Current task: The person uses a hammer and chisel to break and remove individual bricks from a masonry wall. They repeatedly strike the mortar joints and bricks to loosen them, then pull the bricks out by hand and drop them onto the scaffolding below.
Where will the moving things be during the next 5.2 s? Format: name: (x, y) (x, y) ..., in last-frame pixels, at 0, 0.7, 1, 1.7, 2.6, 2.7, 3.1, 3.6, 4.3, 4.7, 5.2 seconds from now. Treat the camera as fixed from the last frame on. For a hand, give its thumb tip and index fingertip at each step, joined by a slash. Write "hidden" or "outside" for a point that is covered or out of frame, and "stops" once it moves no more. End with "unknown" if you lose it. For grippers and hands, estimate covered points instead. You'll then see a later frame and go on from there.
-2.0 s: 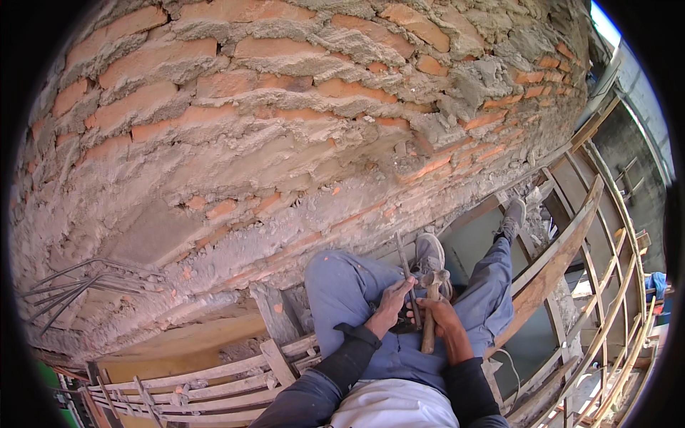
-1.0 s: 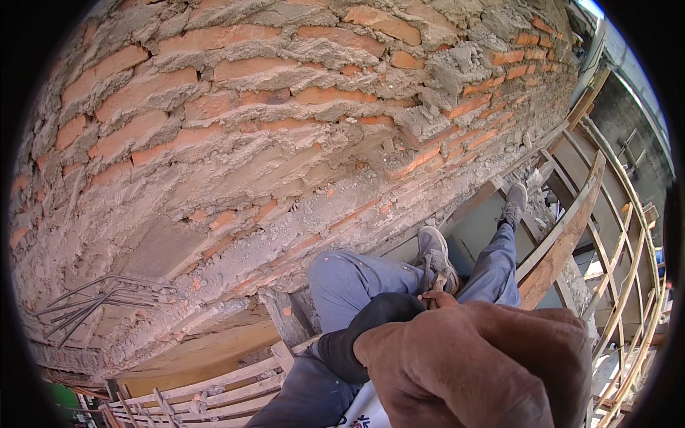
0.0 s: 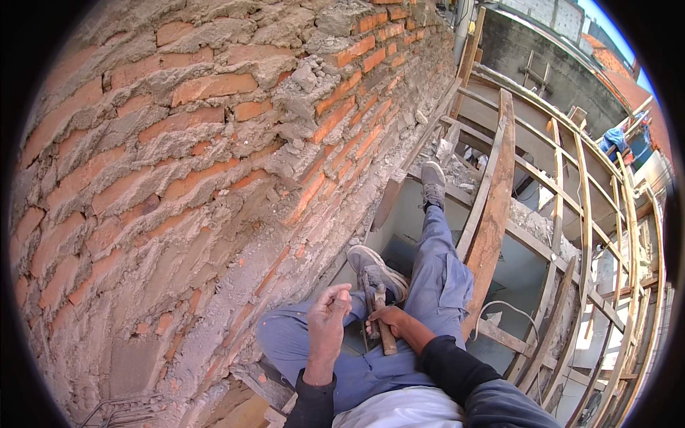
wooden-handled hammer: (382, 317) (384, 318) (387, 318) (395, 316) (371, 324) (369, 326) (367, 328) (359, 332) (383, 319) (392, 290) (464, 228)
steel chisel: (368, 297) (370, 298) (371, 299) (371, 295) (343, 311) (339, 313) (336, 310) (335, 312) (329, 293) (340, 182) (356, 147)
left hand: (348, 294)/(350, 289) (303, 403)/(289, 396) (308, 402)/(290, 393) (315, 396)/(295, 393) (291, 389)/(283, 384) (292, 388)/(283, 383) (316, 343)/(312, 335) (346, 313)/(351, 313) (331, 300)/(340, 296) (340, 189)/(355, 194) (347, 136)/(364, 139)
right hand: (369, 318)/(370, 318) (370, 310)/(370, 311) (371, 311)/(371, 313) (381, 313)/(380, 314) (355, 326)/(356, 321) (356, 331)/(356, 323) (356, 332)/(353, 325) (344, 340)/(344, 327) (372, 311)/(375, 308) (380, 283)/(384, 282) (449, 227)/(453, 221)

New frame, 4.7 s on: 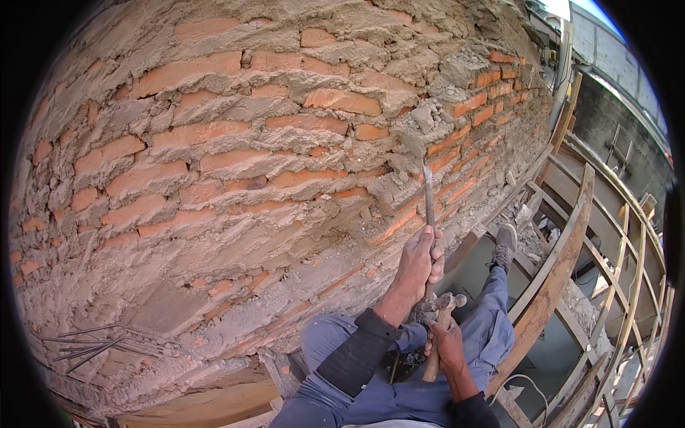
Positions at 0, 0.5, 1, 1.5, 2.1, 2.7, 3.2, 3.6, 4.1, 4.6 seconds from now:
wooden-handled hammer: (440, 332) (522, 292) (506, 275) (516, 281) (496, 267) (468, 318) (454, 333) stops
steel chisel: (430, 223) (452, 195) (459, 184) (459, 184) (454, 182) (447, 185) (434, 181) (434, 178) (393, 209) (439, 210)
chunk of grey mortar: (425, 121) (425, 121) (425, 121) (425, 121) (425, 121) (425, 121) (422, 123) (421, 116) (419, 143) (394, 185)
left hand: (429, 228)/(440, 236) (446, 183)/(460, 190) (451, 163)/(462, 170) (452, 162)/(461, 171) (446, 160)/(457, 168) (444, 166)/(452, 175) (433, 165)/(441, 173) (440, 165)/(445, 177) (399, 211)/(408, 219) (437, 212)/(443, 222)
right hand: (432, 322)/(435, 323) (510, 288)/(514, 284) (490, 270)/(495, 271) (502, 277)/(504, 281) (479, 268)/(483, 273) (456, 316)/(461, 317) (446, 331)/(449, 328) (442, 331)/(446, 327) stops

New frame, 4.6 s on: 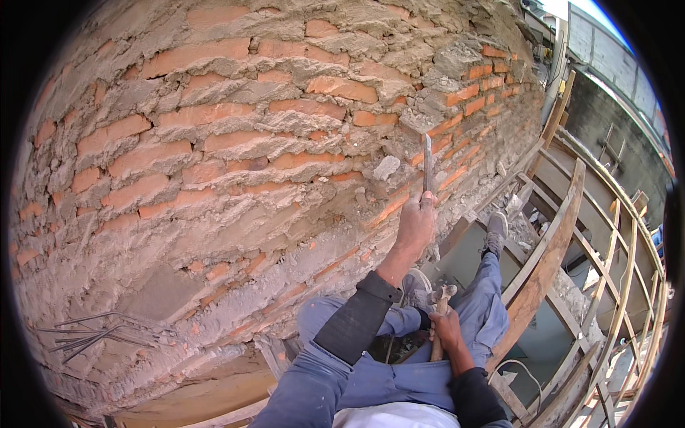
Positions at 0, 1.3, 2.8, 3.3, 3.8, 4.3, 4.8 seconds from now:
wooden-handled hammer: (441, 317) (534, 321) (534, 284) (521, 285) (456, 311) (469, 310) (505, 304)
steel chisel: (429, 193) (429, 211) (423, 194) (417, 194) (397, 221) (422, 214) (424, 210)
left hand: (427, 194)/(433, 204) (421, 198)/(432, 204) (417, 183)/(420, 186) (411, 181)/(416, 186) (399, 222)/(412, 224) (420, 213)/(433, 218) (420, 202)/(432, 206)
right hand: (431, 315)/(436, 313) (511, 295)/(513, 298) (517, 261)/(522, 263) (490, 258)/(494, 259) (444, 311)/(447, 313) (454, 307)/(458, 313) (481, 295)/(488, 298)

